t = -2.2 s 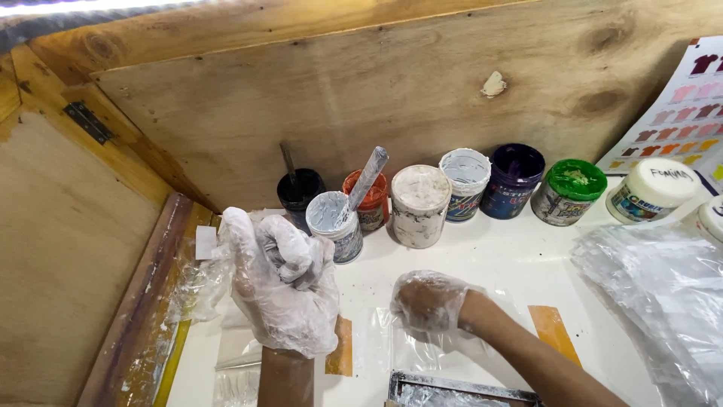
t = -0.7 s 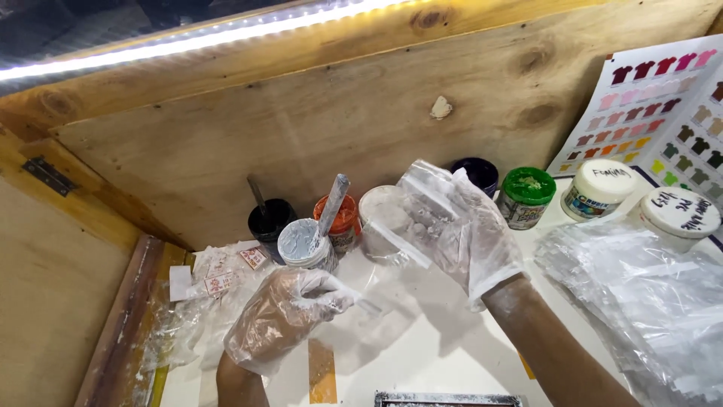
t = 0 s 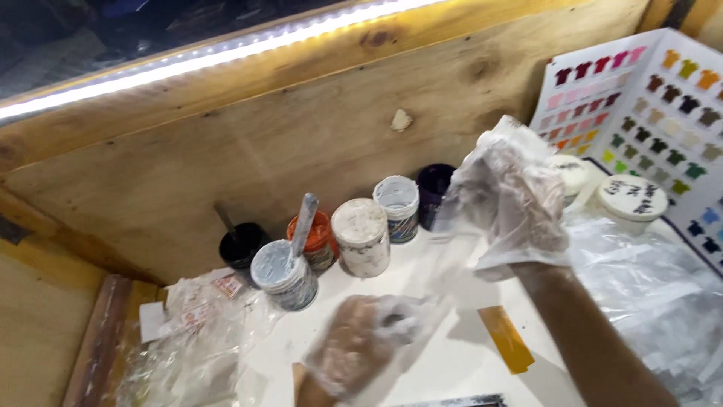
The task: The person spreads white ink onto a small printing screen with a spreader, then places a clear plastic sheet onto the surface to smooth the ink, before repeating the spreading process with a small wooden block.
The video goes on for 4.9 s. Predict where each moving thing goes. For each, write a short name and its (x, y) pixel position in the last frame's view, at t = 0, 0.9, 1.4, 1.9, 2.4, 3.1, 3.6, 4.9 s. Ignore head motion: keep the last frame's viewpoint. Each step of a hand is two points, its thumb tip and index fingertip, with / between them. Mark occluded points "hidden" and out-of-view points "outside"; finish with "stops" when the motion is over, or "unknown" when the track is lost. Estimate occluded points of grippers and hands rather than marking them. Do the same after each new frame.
clear plastic sheet: (446, 266) (660, 268) (660, 284) (660, 284) hidden hidden hidden hidden
clear plastic sheet: hidden hidden hidden hidden hidden outside outside (182, 346)
left hand: (414, 323)/(411, 327) (712, 350)/(675, 332) (694, 404)/outside (551, 265)/(525, 223) (388, 324)/(390, 313) outside/(167, 405) outside (114, 344)/(103, 326)
right hand: (483, 209)/(502, 157) (563, 191)/(569, 191) (587, 210)/(601, 182) (507, 179)/(499, 173) (353, 208)/(353, 201) (233, 372)/(215, 368) (252, 361)/(252, 358) (200, 275)/(219, 292)

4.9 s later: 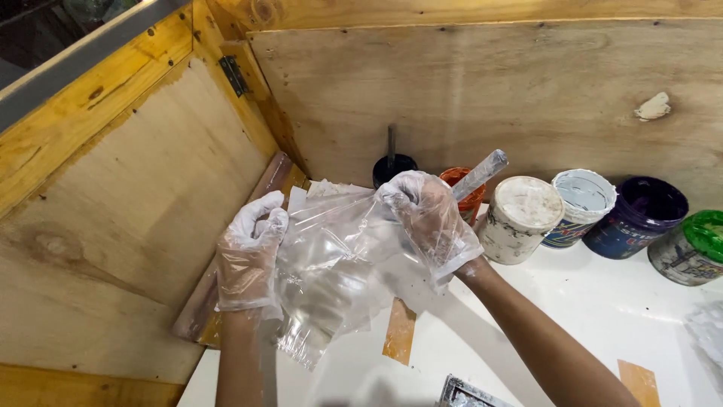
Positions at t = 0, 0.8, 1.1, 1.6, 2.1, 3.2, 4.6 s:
clear plastic sheet: (333, 240) (510, 189) (588, 222) outside (514, 338) (530, 346) (544, 347)
left hand: (283, 211)/(279, 192) (301, 238)/(286, 229) (364, 232)/(358, 200) (501, 243)/(497, 234) (423, 260)/(421, 253) (424, 320)/(419, 325) (427, 322)/(410, 318)
right hand: (379, 187)/(383, 210) (552, 162)/(539, 191) (583, 188)/(572, 221) (623, 202)/(615, 240) (575, 341)/(528, 311) (594, 341)/(597, 344) (634, 354)/(637, 342)

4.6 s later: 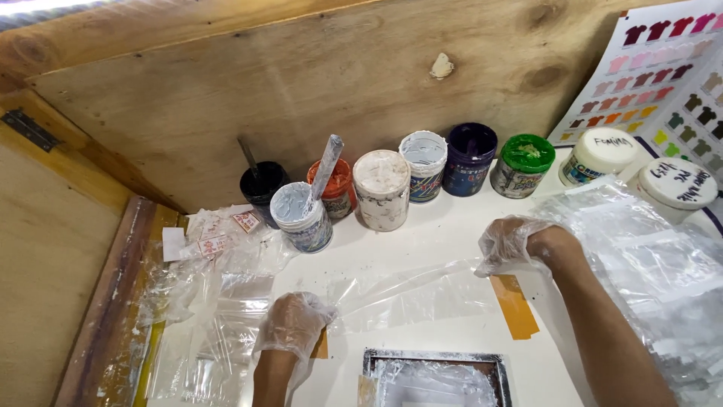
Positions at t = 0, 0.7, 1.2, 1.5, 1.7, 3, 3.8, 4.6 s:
clear plastic sheet: (407, 294) (401, 304) (401, 304) (402, 298) (407, 298) (408, 295) (390, 301) (390, 301)
left hand: (335, 313)/(320, 315) (412, 314)/(383, 270) (373, 328)/(377, 300) (355, 299)/(350, 286) (336, 296)/(331, 292) (330, 284)/(328, 271) (445, 314)/(452, 312) (349, 335)/(351, 316)
right hand: (489, 269)/(492, 259) (449, 195)/(421, 145) (483, 185)/(453, 227) (475, 268)/(473, 256) (489, 261)/(488, 252) (484, 254)/(487, 240) (478, 219)/(428, 182) (382, 278)/(376, 295)

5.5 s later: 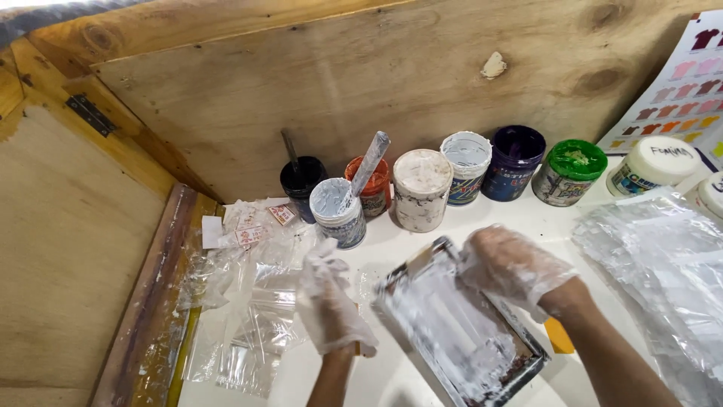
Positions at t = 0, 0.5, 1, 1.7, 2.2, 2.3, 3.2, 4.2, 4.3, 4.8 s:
small printing screen: (458, 328) (454, 307) (455, 317) (322, 301) (341, 308) (316, 306) (372, 304) (370, 309) stops
small wooden block squeegee: (419, 261) (426, 231) (433, 237) (444, 221) (426, 225) (422, 227) (399, 252) (375, 263) (366, 259) (349, 274)
left hand: (319, 259)/(337, 253) (400, 276)/(363, 245) (403, 284)/(376, 249) (270, 299)/(251, 272) (308, 276)/(297, 268) (276, 279)/(267, 254) (338, 288)/(329, 271) (336, 291)/(323, 280) (335, 290)/(322, 280) (336, 298)/(326, 289)
right hand: (465, 273)/(472, 278) (462, 215)/(456, 220) (454, 233)/(434, 230) (452, 216)/(448, 225) (436, 215)/(435, 235) (435, 219)/(432, 223) (401, 245)/(404, 246) (370, 261)/(368, 253) (360, 261)/(359, 253) (343, 279)/(358, 279)

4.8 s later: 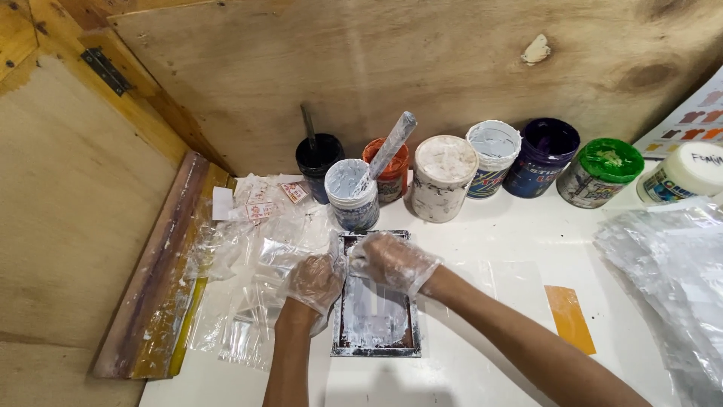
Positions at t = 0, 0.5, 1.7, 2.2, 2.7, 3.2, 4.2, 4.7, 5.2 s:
small printing screen: (375, 296) (376, 295) (374, 296) (377, 294) (364, 288) (312, 282) (395, 296) (404, 293) (408, 294)
small wooden block squeegee: (359, 260) (374, 251) (381, 334) (429, 237) (430, 236) (445, 235) (463, 228) (442, 235) (432, 243)
left hand: (342, 282)/(333, 273) (347, 266)/(335, 271) (350, 282)/(334, 274) (357, 264)/(339, 270) (335, 275)/(324, 271) (281, 266)/(264, 265) (353, 268)/(338, 253) (371, 264)/(355, 254) (378, 260)/(363, 255)
right hand: (353, 265)/(368, 266) (390, 246)/(394, 252) (441, 296)/(437, 291) (435, 229)/(436, 233) (437, 231)/(438, 235) (456, 229)/(455, 233) (469, 218)/(464, 220) (449, 215)/(450, 236) (436, 232)/(435, 239)

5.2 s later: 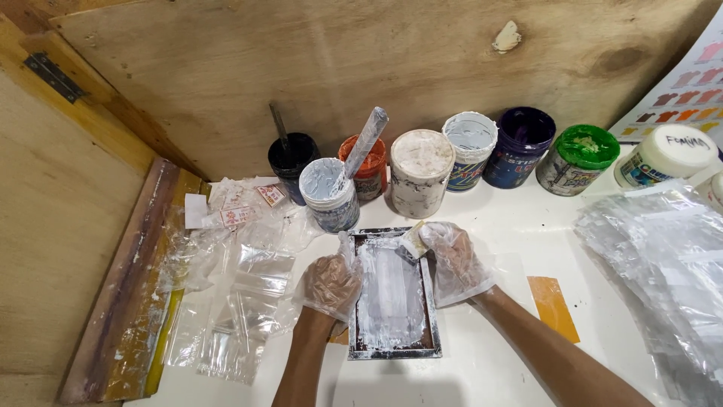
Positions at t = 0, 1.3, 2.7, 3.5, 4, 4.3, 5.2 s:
small wooden block squeegee: (413, 241) (367, 249) (392, 252) (394, 327) (415, 241) (426, 226) (437, 228)
left hand: (360, 262)/(345, 257) (329, 281)/(316, 285) (364, 264)/(347, 270) (358, 266)/(351, 269) (359, 272)/(347, 270) (359, 270)/(348, 255) (363, 274)/(347, 259)
right hand: (416, 229)/(416, 237) (384, 247)/(393, 247) (396, 248)/(398, 254) (431, 307)/(421, 311) (414, 246)/(412, 247) (427, 222)/(429, 219) (444, 221)/(444, 222)

